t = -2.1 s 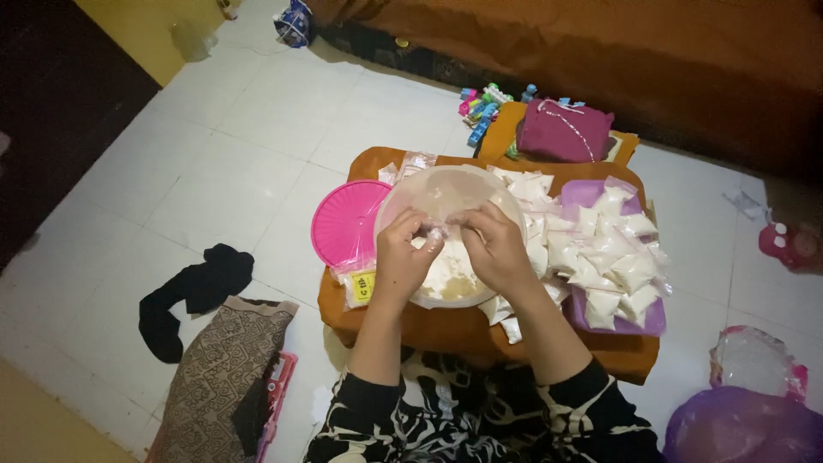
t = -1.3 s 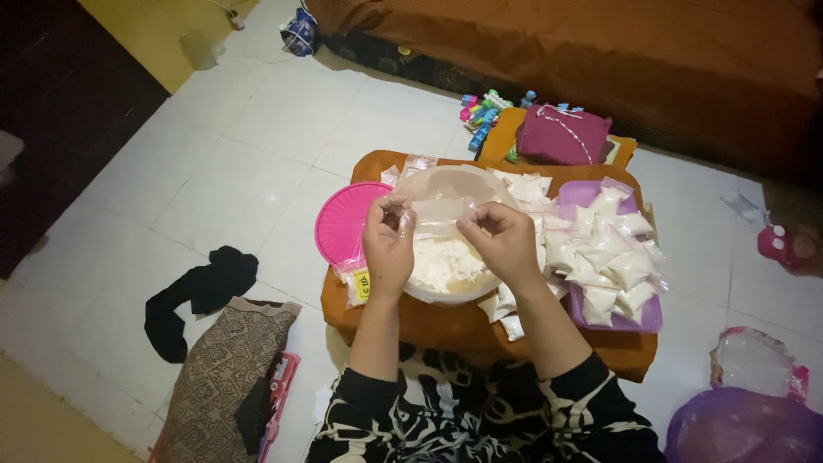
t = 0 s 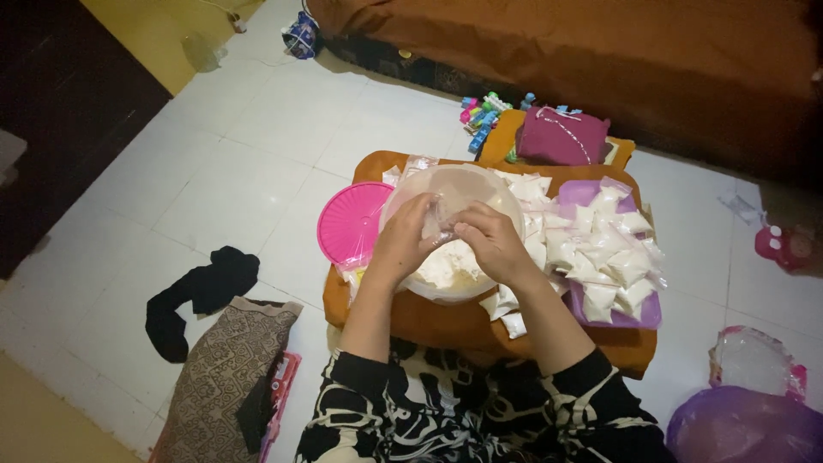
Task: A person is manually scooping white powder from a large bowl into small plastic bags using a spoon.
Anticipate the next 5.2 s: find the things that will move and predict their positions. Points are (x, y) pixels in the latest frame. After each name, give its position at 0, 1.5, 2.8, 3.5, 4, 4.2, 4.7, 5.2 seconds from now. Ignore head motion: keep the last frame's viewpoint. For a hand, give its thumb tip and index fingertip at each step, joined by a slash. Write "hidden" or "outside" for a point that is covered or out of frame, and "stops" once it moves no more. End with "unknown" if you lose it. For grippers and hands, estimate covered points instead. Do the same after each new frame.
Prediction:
small clear plastic bag: (438, 223) (421, 211) (425, 208) (421, 208) (423, 207) (427, 207) (437, 210) (437, 214)
metal spoon: hidden hidden hidden (456, 228) (467, 194) (490, 187) (513, 184) (488, 185)
left hand: (445, 242)/(437, 202) (442, 213)/(419, 192) (442, 214)/(414, 188) (440, 214)/(412, 191) (439, 212)/(413, 189) (444, 214)/(418, 190) (446, 225)/(428, 199) (450, 225)/(426, 202)
right hand: (457, 224)/(443, 230) (489, 246)/(492, 251) (451, 207)/(456, 198) (465, 214)/(463, 209) (492, 184)/(486, 178) (526, 172)/(516, 165) (568, 166)/(557, 160) (541, 161)/(530, 155)

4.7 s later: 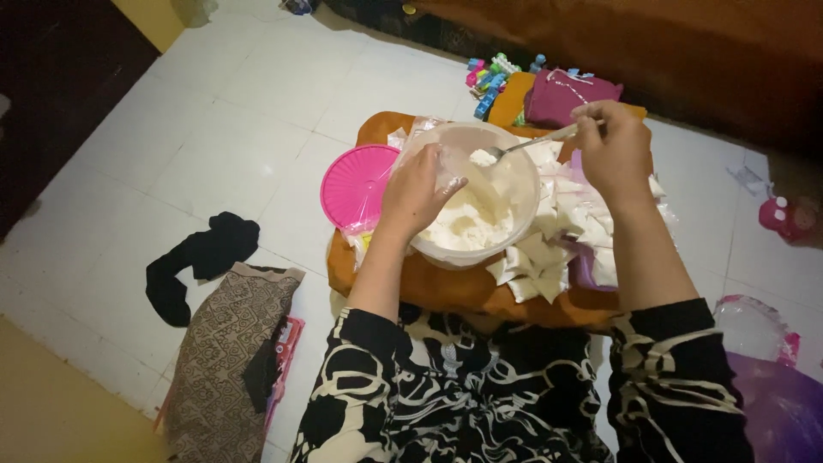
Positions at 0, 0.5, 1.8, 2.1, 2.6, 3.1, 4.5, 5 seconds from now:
metal spoon: (529, 143) (507, 140) (461, 208) (468, 184) (517, 150) (538, 148) (530, 135) (485, 149)
left hand: (459, 184)/(439, 156) (462, 184)/(438, 159) (452, 163)/(431, 143) (453, 164)/(430, 143) (458, 172)/(435, 149) (458, 174)/(435, 151) (460, 178)/(436, 156) (460, 183)/(440, 156)
right hand: (588, 123)/(577, 117) (565, 113)/(554, 106) (472, 193)/(470, 195) (489, 168)/(483, 160) (562, 136)/(552, 124) (593, 131)/(582, 123) (599, 113)/(592, 108) (525, 134)/(506, 133)

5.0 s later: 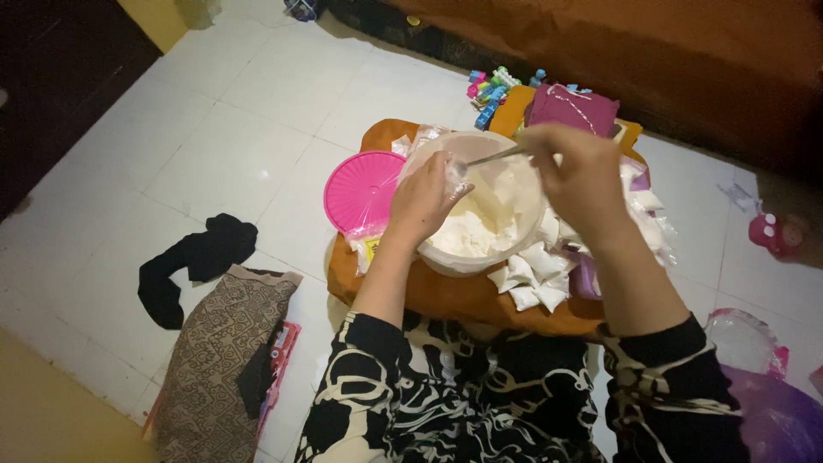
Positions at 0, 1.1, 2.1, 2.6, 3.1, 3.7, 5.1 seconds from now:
small clear plastic bag: (455, 177) (440, 166) (453, 173) (451, 175) (446, 165) (448, 168) (451, 171)
metal spoon: (495, 156) (464, 201) (527, 133) (483, 167) (506, 182) (476, 204) (538, 171)
left hand: (467, 188)/(447, 162) (457, 167)/(437, 147) (463, 182)/(439, 163) (462, 178)/(445, 159) stops
right hand: (535, 142)/(517, 140) (475, 199)/(470, 188) (590, 115)/(583, 104) (506, 167)/(482, 168) (529, 164)/(528, 172) (496, 185)/(491, 183) (591, 158)/(578, 148)

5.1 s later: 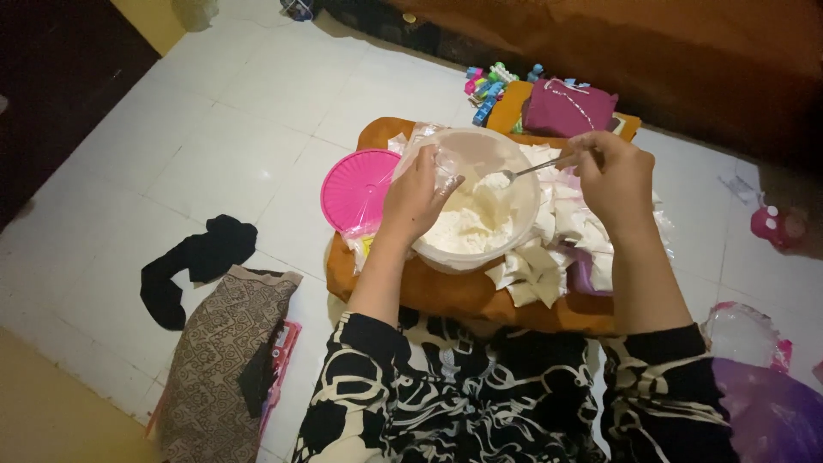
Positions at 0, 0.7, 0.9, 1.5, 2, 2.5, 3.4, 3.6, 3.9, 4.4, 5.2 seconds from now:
small clear plastic bag: (446, 170) (446, 172) (446, 173) (445, 175) (428, 164) (432, 164) (447, 175) (446, 176) (445, 177) (437, 173) (433, 167)
metal spoon: (534, 168) (541, 147) (523, 138) (470, 174) (490, 183) (461, 218) (527, 140) (515, 146) (483, 162) (485, 156) (473, 213)
left hand: (460, 175)/(438, 155) (459, 180)/(435, 160) (459, 180)/(436, 160) (458, 178)/(441, 157) (442, 165)/(424, 145) (448, 164)/(427, 145) (460, 182)/(439, 161) (458, 185)/(440, 162) (456, 184)/(440, 165) (451, 173)/(441, 158) (446, 169)/(433, 153)
right hand: (587, 155)/(574, 144) (598, 136)/(592, 129) (589, 129)/(578, 115) (497, 178)/(481, 181) (510, 169)/(505, 170) (473, 199)/(467, 201) (591, 124)/(576, 111) (576, 127)/(561, 114) (515, 149)/(498, 145) (524, 157)/(502, 158) (482, 200)/(479, 202)

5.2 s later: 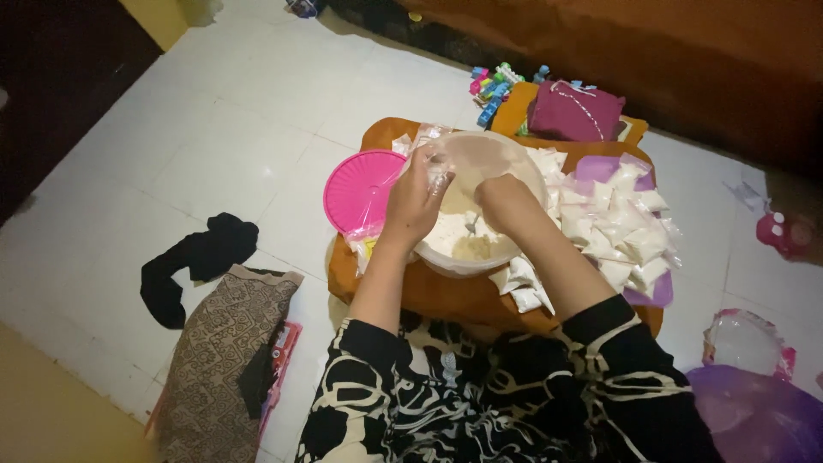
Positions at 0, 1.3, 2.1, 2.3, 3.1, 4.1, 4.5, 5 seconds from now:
small clear plastic bag: (438, 170) (452, 182) (452, 180) (449, 174) (445, 174) (451, 178) stops
metal spoon: (477, 216) (528, 149) (482, 169) (513, 147) (464, 231) (525, 141) (505, 154) (465, 176)
left hand: (452, 172)/(439, 156) (463, 191)/(449, 163) (460, 185)/(452, 159) (460, 180)/(448, 159) (460, 177)/(444, 155) (464, 189)/(446, 159) stops
right hand: (487, 203)/(484, 205) (592, 132)/(576, 117) (508, 166)/(494, 167) (556, 142)/(537, 141) (470, 215)/(467, 215) (586, 125)/(571, 112) (555, 135)/(538, 124) (486, 167)/(475, 173)

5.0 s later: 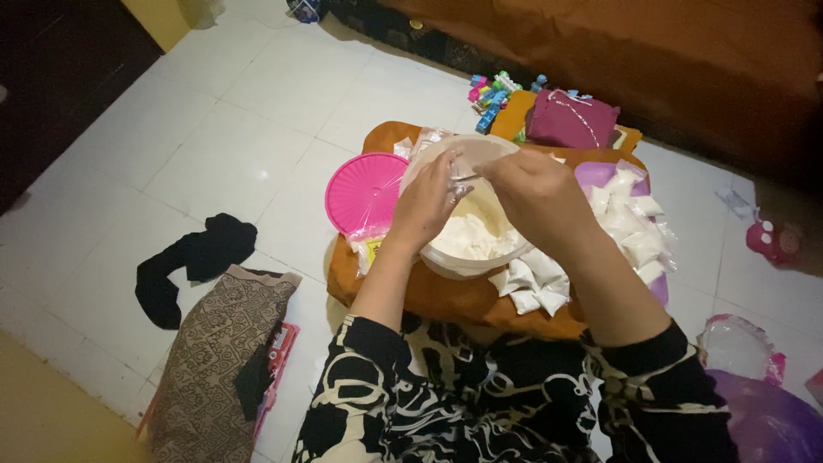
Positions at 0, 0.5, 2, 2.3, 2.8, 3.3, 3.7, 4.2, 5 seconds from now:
metal spoon: (472, 176) (485, 168) (494, 163) (525, 142) (510, 155) (479, 173) (534, 151) (479, 226) (482, 238)
left hand: (468, 192)/(455, 155) (466, 185)/(452, 147) (465, 183)/(444, 138) (470, 185)/(444, 134) (474, 190)/(442, 130) (473, 188)/(443, 128) (471, 180)/(439, 123) (469, 182)/(437, 125) (466, 186)/(430, 120)
right hand: (493, 168)/(481, 174) (510, 166)/(497, 167) (530, 154)/(519, 147) (583, 135)/(568, 124) (566, 135)/(550, 127) (502, 173)/(493, 175) (565, 156)/(553, 152) (493, 202)/(494, 203) (453, 184)/(464, 170)

